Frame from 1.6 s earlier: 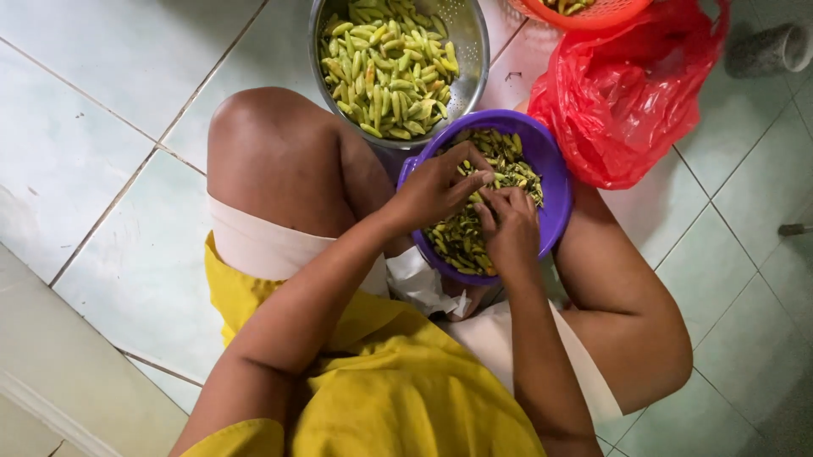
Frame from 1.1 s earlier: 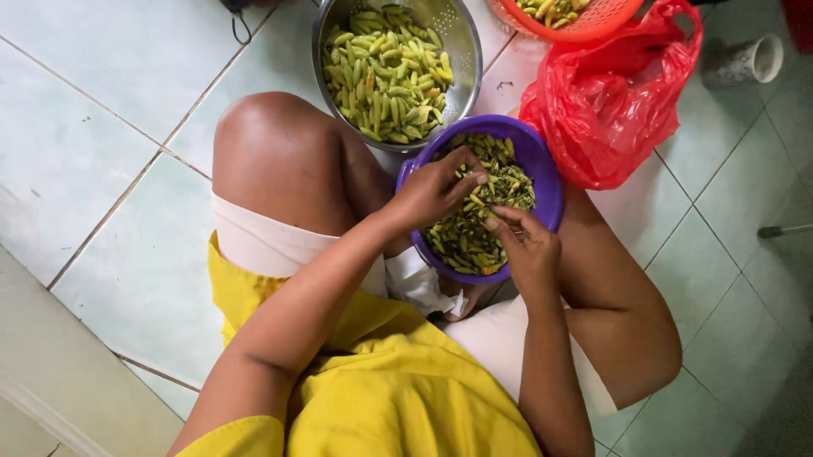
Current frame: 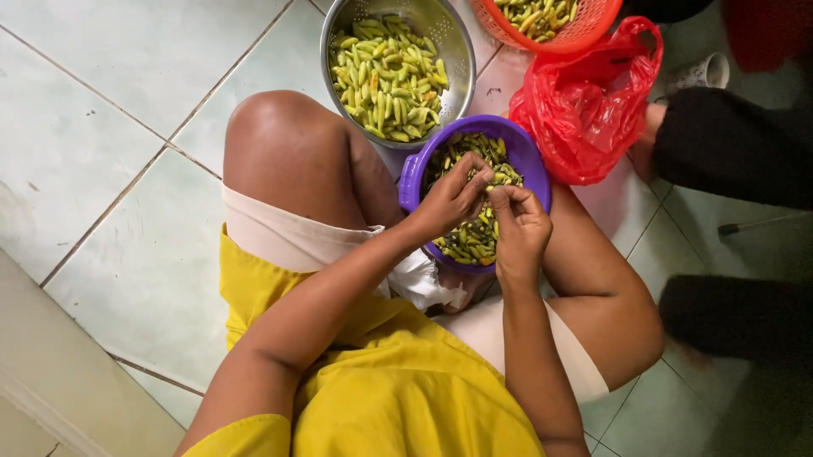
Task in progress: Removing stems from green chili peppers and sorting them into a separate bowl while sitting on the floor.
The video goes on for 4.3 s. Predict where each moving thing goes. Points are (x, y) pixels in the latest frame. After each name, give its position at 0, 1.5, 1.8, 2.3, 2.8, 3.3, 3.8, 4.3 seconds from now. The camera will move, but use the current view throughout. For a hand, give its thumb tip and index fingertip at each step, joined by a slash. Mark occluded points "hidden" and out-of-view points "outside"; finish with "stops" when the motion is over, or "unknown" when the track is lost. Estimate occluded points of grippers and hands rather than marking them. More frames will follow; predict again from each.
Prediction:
green chili pepper: (490, 189) (482, 170) hidden hidden hidden hidden hidden hidden
green chili pepper: hidden hidden hidden hidden hidden hidden (517, 200) (490, 198)
left hand: (485, 170)/(492, 179) (478, 153)/(484, 156) (434, 95)/(428, 67) (503, 189)/(513, 183) (502, 185)/(498, 190) (471, 146)/(474, 146) (459, 129)/(462, 116) (494, 189)/(494, 183)
right hand: (493, 189)/(496, 187) (451, 212)/(459, 212) (478, 217)/(480, 196) (520, 191)/(523, 187) (533, 196)/(527, 201) (474, 210)/(475, 205) (521, 200)/(524, 182) (490, 208)/(487, 208)

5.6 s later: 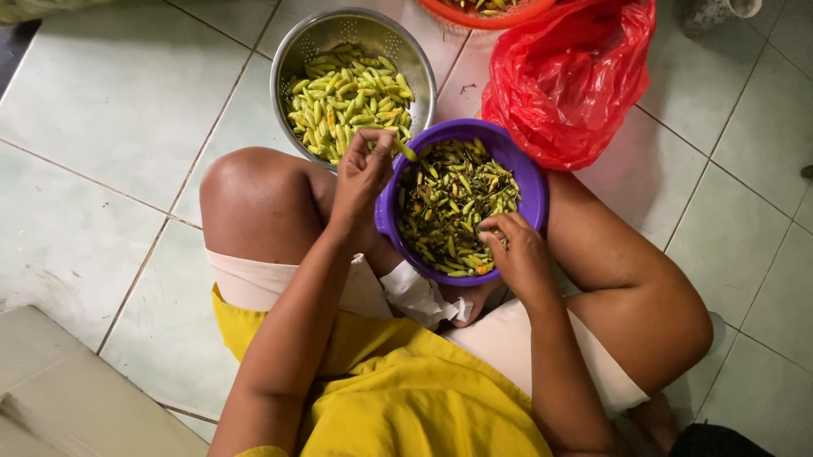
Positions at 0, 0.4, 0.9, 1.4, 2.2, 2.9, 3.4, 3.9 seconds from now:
left hand: (388, 137)/(396, 134) (370, 127)/(368, 118) (441, 187)/(442, 148) (469, 209)/(477, 204) (377, 137)/(372, 108) (478, 219)/(491, 203) (474, 214)/(488, 215) (449, 188)/(461, 188)
right hand: (483, 239)/(481, 228) (450, 256)/(455, 244) (475, 225)/(472, 212) (468, 227)/(464, 230) (473, 262)/(478, 253) (484, 223)/(481, 218) (486, 233)/(484, 230) (482, 267)/(487, 262)

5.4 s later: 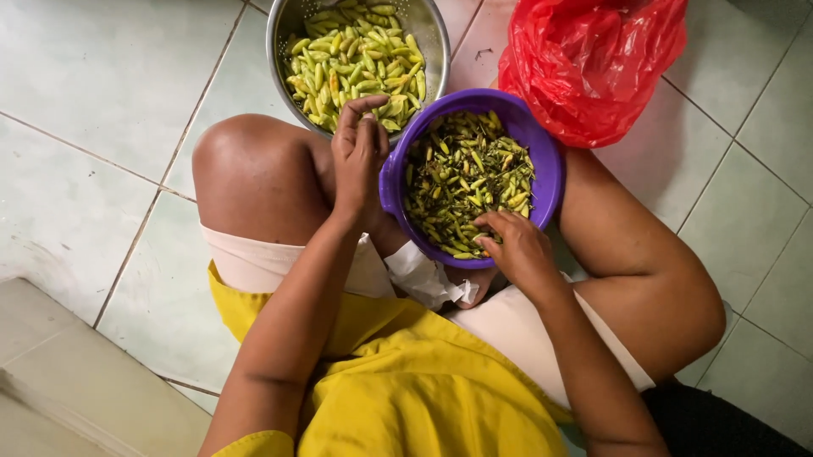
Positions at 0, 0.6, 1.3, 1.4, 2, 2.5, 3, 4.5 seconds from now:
left hand: (372, 118)/(385, 97) (379, 125)/(395, 114) (393, 133)/(413, 128) (393, 133)/(413, 127) (474, 204)/(493, 194) (479, 199)/(491, 198) (481, 194)/(485, 196) (385, 110)/(382, 79)
right hand: (483, 243)/(479, 227) (470, 243)/(471, 218) (493, 209)/(495, 202) (473, 228)/(485, 219) (489, 216)/(486, 205) (486, 212)/(490, 211) (489, 212)/(492, 206) (482, 238)/(484, 233)

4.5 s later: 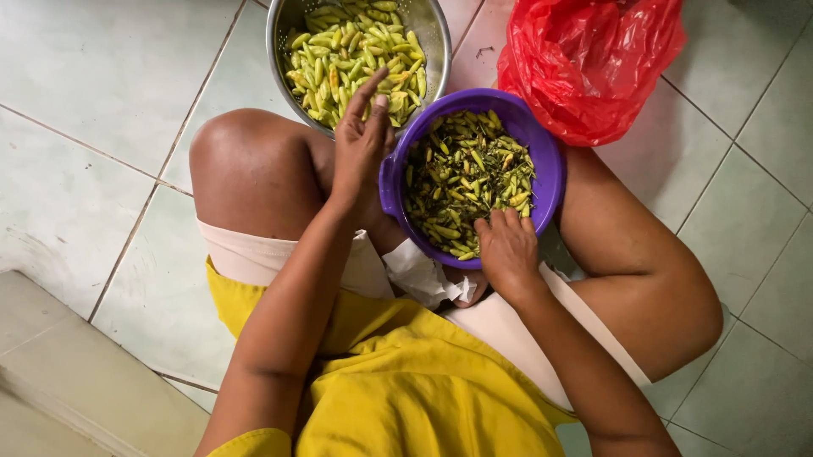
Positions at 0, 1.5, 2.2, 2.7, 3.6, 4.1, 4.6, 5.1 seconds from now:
green chili pepper: hidden (487, 190) (466, 163) (458, 157) (447, 158) hidden hidden hidden
green chili pepper: hidden hidden hidden hidden hidden (503, 196) (488, 193) (483, 184)
left hand: (386, 101)/(383, 70) (477, 181)/(491, 178) (458, 155)/(471, 151) (447, 148)/(463, 144) (434, 145)/(450, 146) (455, 159)/(471, 163) (476, 184)/(487, 193) (475, 186)/(483, 186)
right hand: (483, 233)/(484, 228) (489, 202)/(492, 202) (492, 208)/(491, 202) (472, 178)/(480, 164) (481, 200)/(486, 189) (510, 194)/(505, 178) (498, 199)/(498, 186) (484, 196)/(491, 191)

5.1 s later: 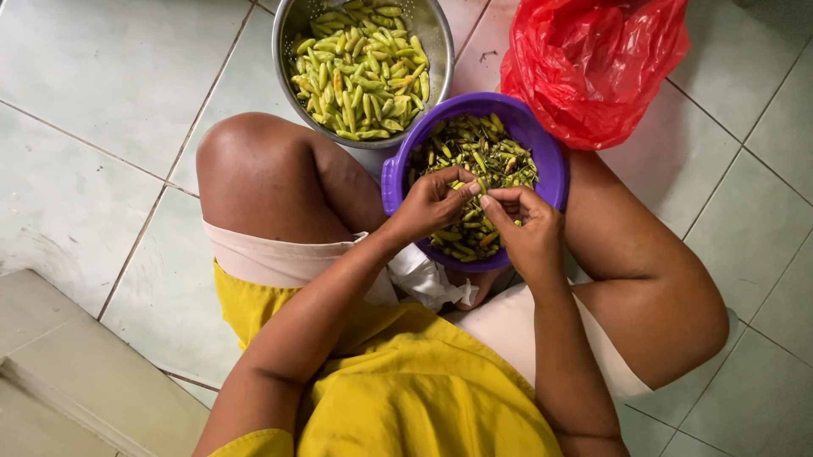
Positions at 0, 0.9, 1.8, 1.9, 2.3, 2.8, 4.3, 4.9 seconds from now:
green chili pepper: (481, 187) (459, 155) (436, 132) hidden hidden hidden hidden hidden
left hand: (474, 189)/(481, 189) (451, 155)/(462, 160) (433, 131)/(444, 128) (403, 110)/(405, 83) (404, 127)/(381, 87) (477, 191)/(494, 176) (406, 119)/(379, 70) (486, 182)/(492, 176)
right hand: (483, 199)/(490, 194) (491, 235)/(498, 224) (486, 202)/(492, 193) (489, 199)/(493, 191) (484, 191)/(487, 182) (489, 193)/(493, 190) (514, 184)/(518, 179) (510, 179)/(512, 174)

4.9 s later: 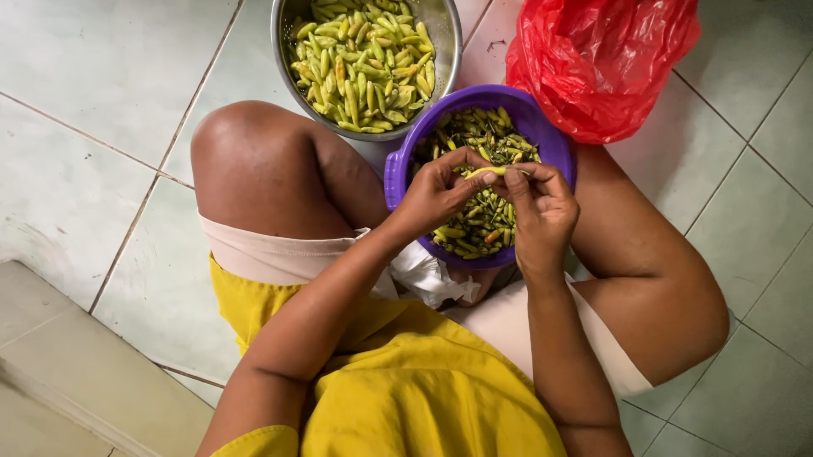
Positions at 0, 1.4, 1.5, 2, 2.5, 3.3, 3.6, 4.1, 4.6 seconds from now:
green chili pepper: hidden (482, 165) (490, 170) (489, 167) (463, 160) hidden hidden hidden hidden
left hand: (489, 176)/(495, 170) (470, 167)/(478, 168) (474, 174)/(484, 177) (477, 170)/(488, 171) (469, 159)/(477, 167) (466, 162)/(479, 172) (469, 164)/(481, 174) (473, 174)/(483, 190) (480, 179)/(488, 193)
right hand: (513, 173)/(515, 168) (501, 182)/(501, 172) (509, 180)/(511, 167) (497, 177)/(506, 176) (511, 184)/(518, 156) (494, 180)/(495, 173) (507, 178)/(510, 171) (502, 177)/(500, 173) (521, 183)/(513, 179)

